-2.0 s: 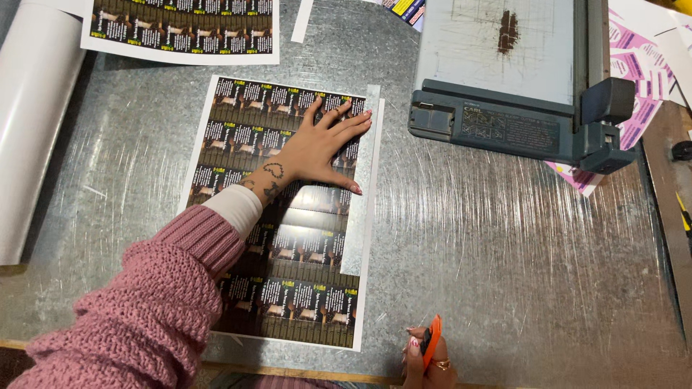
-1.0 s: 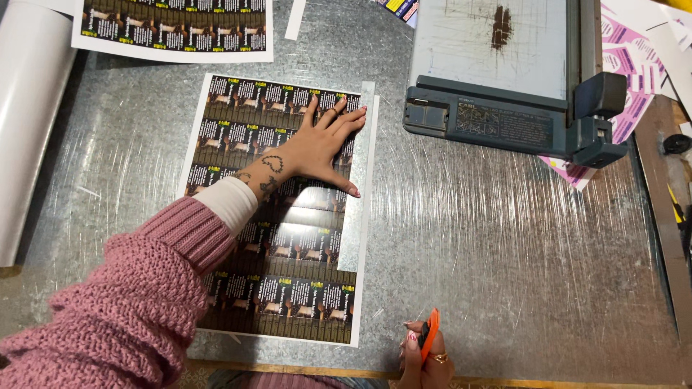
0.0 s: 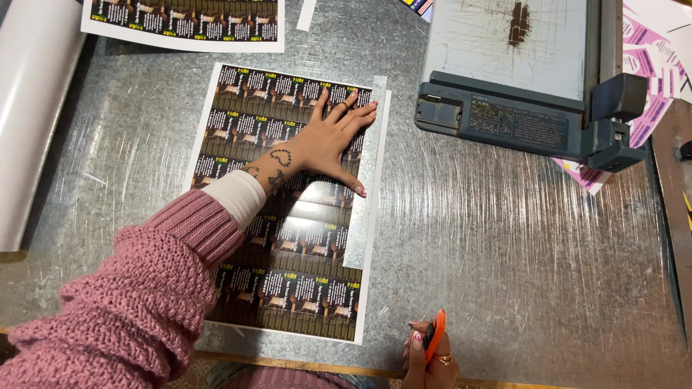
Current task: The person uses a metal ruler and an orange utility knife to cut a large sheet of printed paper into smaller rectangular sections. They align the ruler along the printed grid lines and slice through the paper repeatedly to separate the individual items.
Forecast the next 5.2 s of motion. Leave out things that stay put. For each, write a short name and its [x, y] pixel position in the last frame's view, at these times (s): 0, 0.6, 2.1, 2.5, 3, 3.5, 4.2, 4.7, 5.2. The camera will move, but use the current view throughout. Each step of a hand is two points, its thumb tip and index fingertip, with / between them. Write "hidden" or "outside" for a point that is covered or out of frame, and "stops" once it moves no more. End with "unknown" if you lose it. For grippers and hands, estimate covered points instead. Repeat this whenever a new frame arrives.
orange utility knife: [435, 336] [434, 337] [397, 114] [398, 114] [397, 111] [392, 105] [379, 161] [373, 235] [395, 112]
right hand: [419, 335]/[410, 327] [419, 336]/[410, 329] [397, 127]/[399, 105] [398, 124]/[403, 102] [398, 122]/[401, 101] [394, 117]/[394, 102] [376, 184]/[381, 164] [371, 261]/[379, 232] [395, 127]/[402, 101]

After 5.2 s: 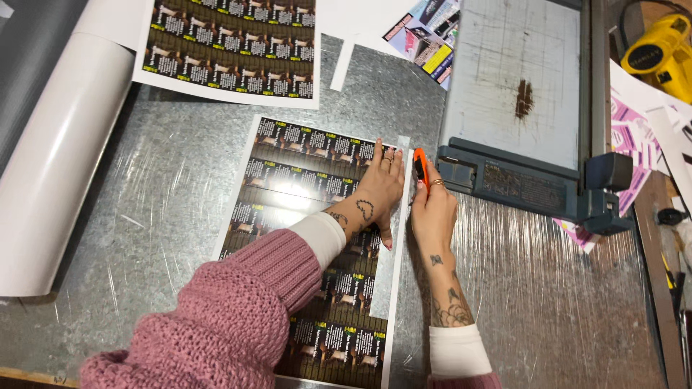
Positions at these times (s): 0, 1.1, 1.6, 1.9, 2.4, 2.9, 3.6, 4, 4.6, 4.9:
metal ruler: [394, 225] [393, 223] [392, 223] [393, 223] [396, 221] [378, 228] [384, 259] [389, 302] [388, 301] [391, 308]
orange utility knife: [422, 172] [416, 167] [413, 188] [405, 234] [401, 286] [404, 282] [413, 284] [411, 286] [408, 283] [407, 282]
left hand: [387, 245]/[405, 168] [389, 209]/[405, 165] [387, 211]/[405, 166] [390, 235]/[405, 166] [390, 224]/[407, 163] [377, 260]/[381, 172] [403, 297]/[369, 213] [399, 345]/[380, 250] outside outside
right hand: [422, 186]/[428, 163] [418, 181]/[421, 162] [409, 203]/[411, 182] [408, 256]/[412, 228] [404, 312]/[408, 278] [413, 309]/[407, 273] [420, 308]/[413, 279] [419, 309]/[412, 279] [423, 308]/[411, 267] [421, 304]/[412, 270]

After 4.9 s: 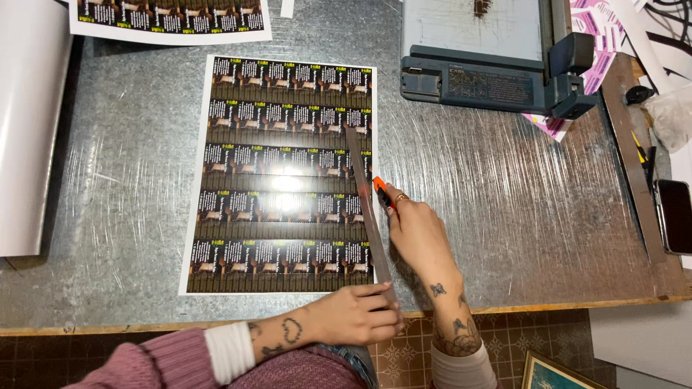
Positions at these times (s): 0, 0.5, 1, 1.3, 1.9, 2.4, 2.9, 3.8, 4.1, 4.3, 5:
metal ruler: [371, 221] [357, 238] [364, 239] stops
left hand: [392, 321]/[397, 325] [355, 294]/[356, 237] [366, 286]/[367, 197] [367, 292]/[365, 200] [369, 294]/[367, 199] [370, 293]/[367, 199] [364, 274]/[366, 194] [367, 277]/[366, 184] stops
right hand: [398, 212]/[387, 184] [394, 216]/[387, 194] stops

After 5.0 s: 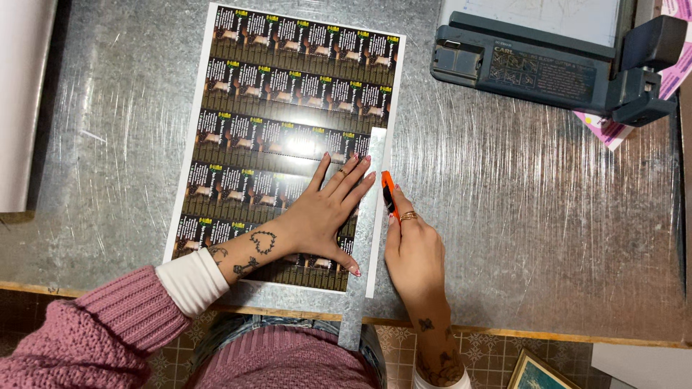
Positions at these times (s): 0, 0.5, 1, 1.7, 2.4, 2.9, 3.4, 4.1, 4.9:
orange utility knife: [389, 196] [388, 195] [389, 194] [385, 204] [378, 296] [377, 319] [398, 303] [386, 203] [378, 313]
right hand: [398, 222]/[396, 193] [396, 221]/[394, 190] [394, 220]/[395, 185] [386, 231]/[392, 191] [374, 331]/[385, 296] [370, 353]/[383, 319] outside/[389, 349] [388, 230]/[392, 199] [376, 346]/[385, 308]

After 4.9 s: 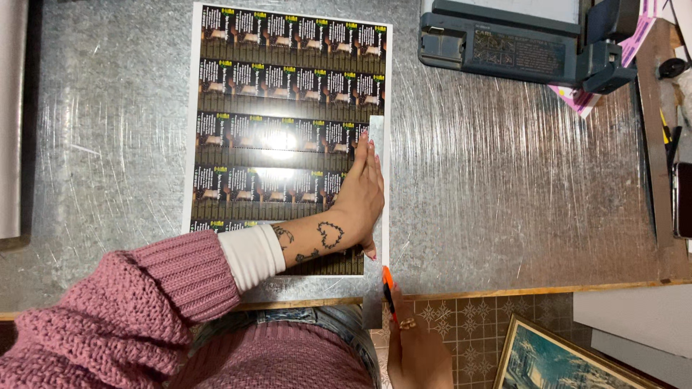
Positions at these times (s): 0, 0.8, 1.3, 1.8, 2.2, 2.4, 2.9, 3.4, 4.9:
metal ruler: [375, 221] [377, 221] [344, 203] [344, 202] [321, 186] [324, 151] [338, 124] [339, 130] [343, 136]
orange utility knife: [389, 293] [390, 304] [414, 313] [393, 291] [383, 275] [373, 250] [374, 211] [373, 224] hidden
left hand: [370, 258]/[379, 168] [374, 262]/[381, 165] [346, 239]/[340, 144] [343, 315]/[357, 242] [325, 255]/[348, 192] [333, 207]/[345, 136] [327, 172]/[348, 101] [352, 92]/[327, 32] [346, 111]/[350, 42]
right hand: [392, 324]/[395, 288] [393, 336]/[398, 300] [382, 319]/[405, 337] [358, 304]/[377, 306] [349, 287]/[359, 285] [342, 259]/[354, 259] [345, 219]/[357, 229] [347, 230]/[356, 241] [328, 262]/[330, 245]

